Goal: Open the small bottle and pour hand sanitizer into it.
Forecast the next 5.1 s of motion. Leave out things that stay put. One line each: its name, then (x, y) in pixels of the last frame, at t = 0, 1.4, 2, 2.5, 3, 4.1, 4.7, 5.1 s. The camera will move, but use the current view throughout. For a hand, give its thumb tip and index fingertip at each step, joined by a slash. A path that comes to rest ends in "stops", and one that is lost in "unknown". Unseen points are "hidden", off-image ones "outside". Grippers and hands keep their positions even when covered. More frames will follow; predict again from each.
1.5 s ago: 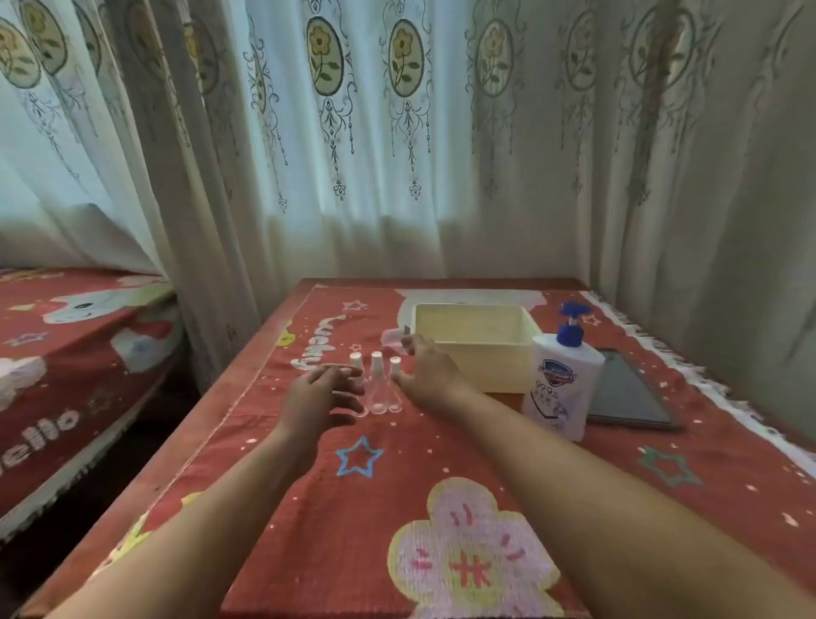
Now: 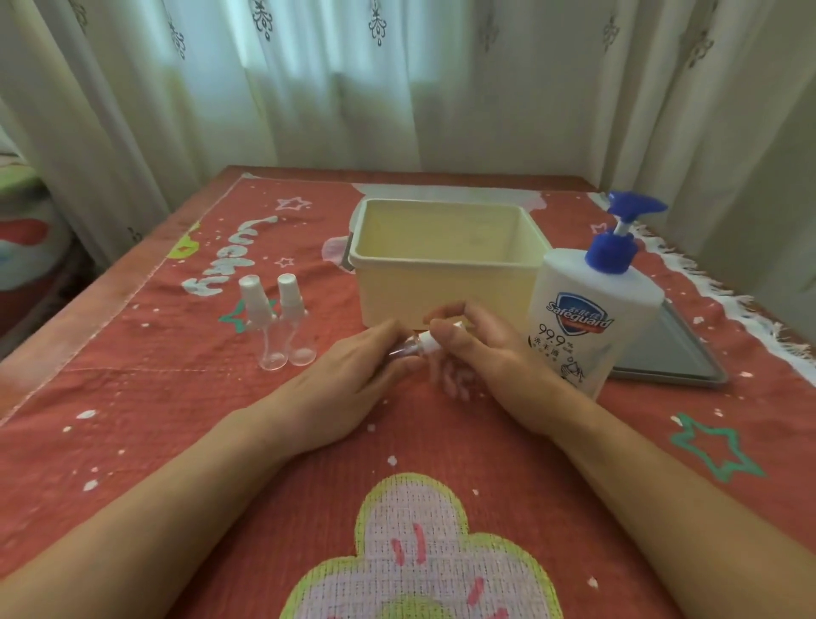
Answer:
small clear plastic bottle: (399, 351) (378, 328) (384, 304) (541, 259) (561, 261) (555, 248) stops
white spray cap with tube: (436, 340) (443, 322) (424, 357) stops
left hand: (420, 357)/(407, 360) (397, 330)/(386, 340) (404, 307)/(399, 275) (588, 241)/(573, 233) (619, 246)/(598, 233) (611, 235)/(582, 228) stops
right hand: (429, 325)/(429, 330) (429, 331)/(430, 326) (435, 334)/(429, 308) (628, 152)/(578, 186) (616, 175)/(596, 213) (628, 166)/(590, 205) (635, 168)/(596, 206) (622, 170)/(592, 205)

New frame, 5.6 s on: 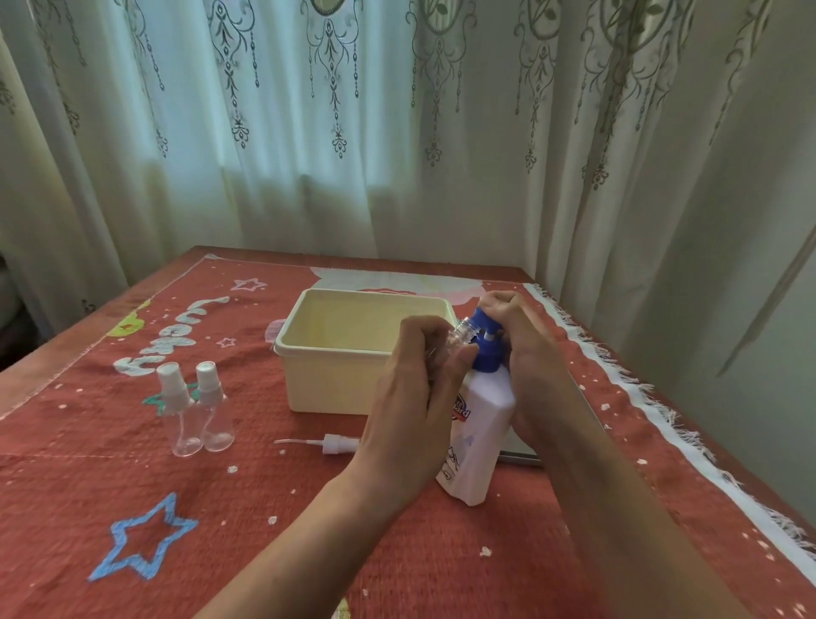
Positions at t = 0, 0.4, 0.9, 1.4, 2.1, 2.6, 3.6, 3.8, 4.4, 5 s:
right hand: (478, 300)/(474, 308) (480, 293)/(470, 311) (489, 284)/(462, 308) (478, 300)/(478, 309) (482, 298)/(480, 308) (483, 292)/(474, 309) (479, 291)/(471, 305) (480, 301)/(479, 302) (480, 300)/(480, 305) (482, 288)/(469, 304)

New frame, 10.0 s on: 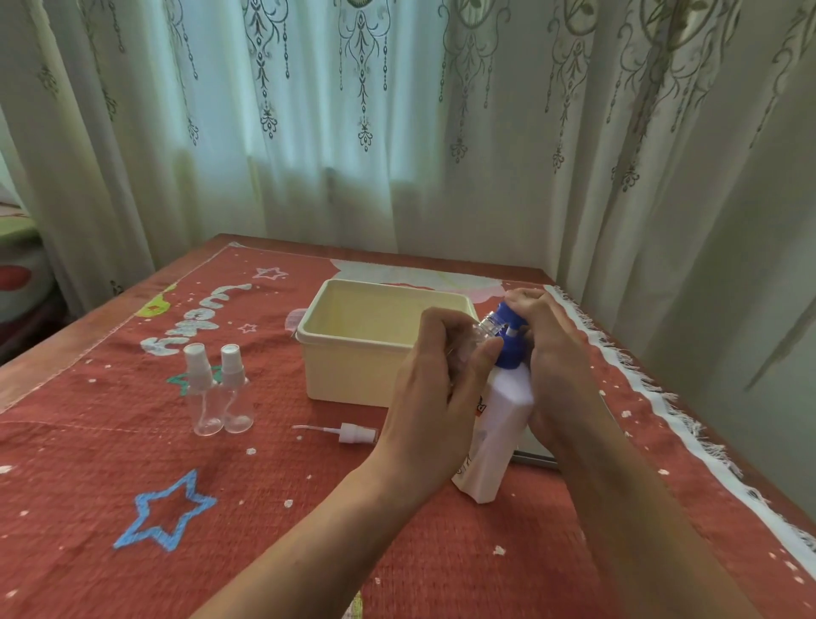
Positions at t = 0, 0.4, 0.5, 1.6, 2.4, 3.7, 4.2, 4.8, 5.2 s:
small clear plastic bottle: (471, 343) (470, 343) (471, 340) (470, 343) (468, 339) (467, 340) (470, 338) (447, 344) (461, 344)
left hand: (497, 339)/(480, 330) (499, 339)/(480, 332) (497, 338)/(479, 329) (495, 339)/(481, 333) (494, 338)/(480, 328) (493, 335)/(482, 327) (491, 336)/(481, 326) (475, 333)/(460, 322) (488, 336)/(477, 324)
right hand: (506, 293)/(501, 304) (506, 295)/(500, 304) (506, 290)/(498, 302) (503, 295)/(502, 304) (510, 285)/(496, 303) (512, 282)/(488, 306) (529, 281)/(488, 298) (521, 282)/(489, 303) (508, 291)/(484, 310)

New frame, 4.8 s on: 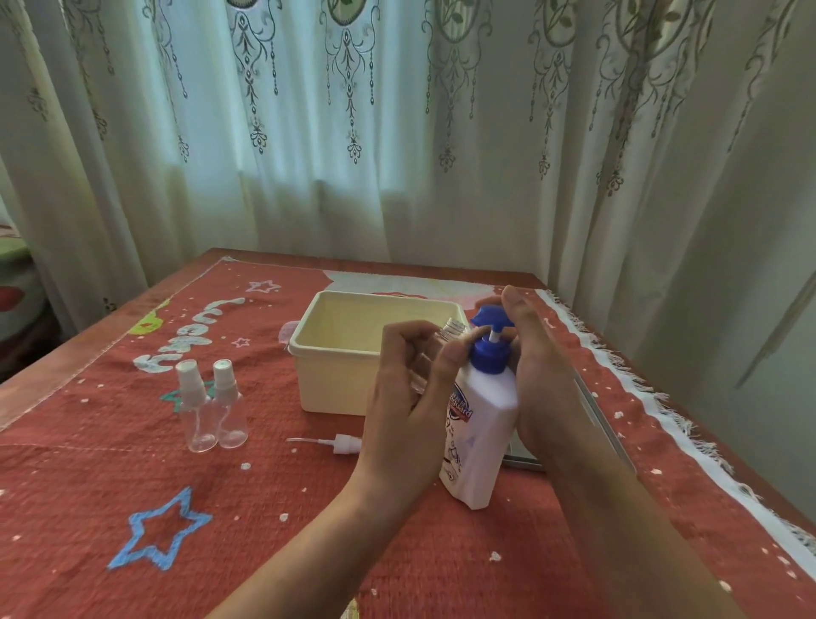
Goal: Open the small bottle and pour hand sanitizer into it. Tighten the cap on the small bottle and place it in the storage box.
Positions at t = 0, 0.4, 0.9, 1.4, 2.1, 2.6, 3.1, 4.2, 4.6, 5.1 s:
small clear plastic bottle: (435, 352) (449, 351) (449, 355) (383, 336) (311, 404) (323, 409) (336, 424) (343, 438) stops
white spray cap with tube: (344, 444) (344, 444) (344, 444) (347, 444) (349, 443) (360, 393) (384, 366) (356, 393) (358, 394) (352, 393)
left hand: (461, 341)/(447, 330) (474, 343)/(464, 332) (474, 343)/(462, 333) (407, 333)/(395, 318) (322, 399)/(323, 389) (329, 400)/(338, 389) (345, 417)/(353, 400) (355, 427)/(363, 410) stops
right hand: (506, 289)/(476, 310) (494, 298)/(471, 317) (495, 293)/(472, 313) (556, 272)/(520, 281) (333, 442)/(343, 424) (341, 404)/(350, 399) (376, 373)/(378, 363) (347, 401)/(350, 383) (342, 402)/(358, 405) (345, 397)/(343, 384)

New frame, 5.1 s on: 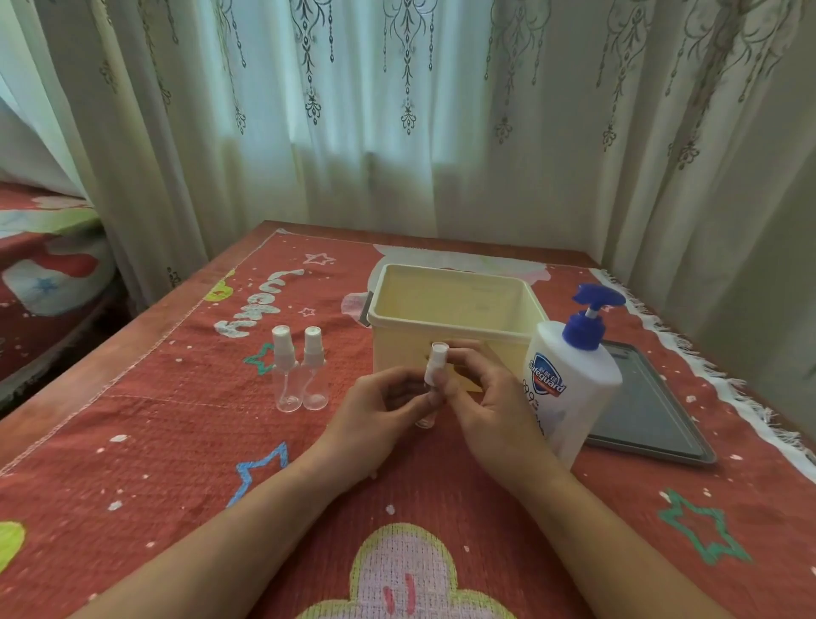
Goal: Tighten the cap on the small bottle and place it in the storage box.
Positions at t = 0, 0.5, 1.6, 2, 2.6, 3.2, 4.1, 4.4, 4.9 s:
left hand: (441, 396)/(449, 380) (440, 395)/(449, 381) (436, 397)/(444, 383) (442, 398)/(448, 380) (440, 393)/(446, 378) (407, 377)/(431, 362) (397, 379)/(408, 360) (403, 379)/(410, 364) (407, 384)/(409, 394)
right hand: (433, 368)/(428, 354) (433, 369)/(431, 364) (431, 372)/(432, 355) (434, 370)/(432, 362) (432, 368)/(429, 366) (424, 359)/(431, 357) (397, 289)/(403, 289) (414, 280)/(410, 284) (303, 325)/(324, 329)

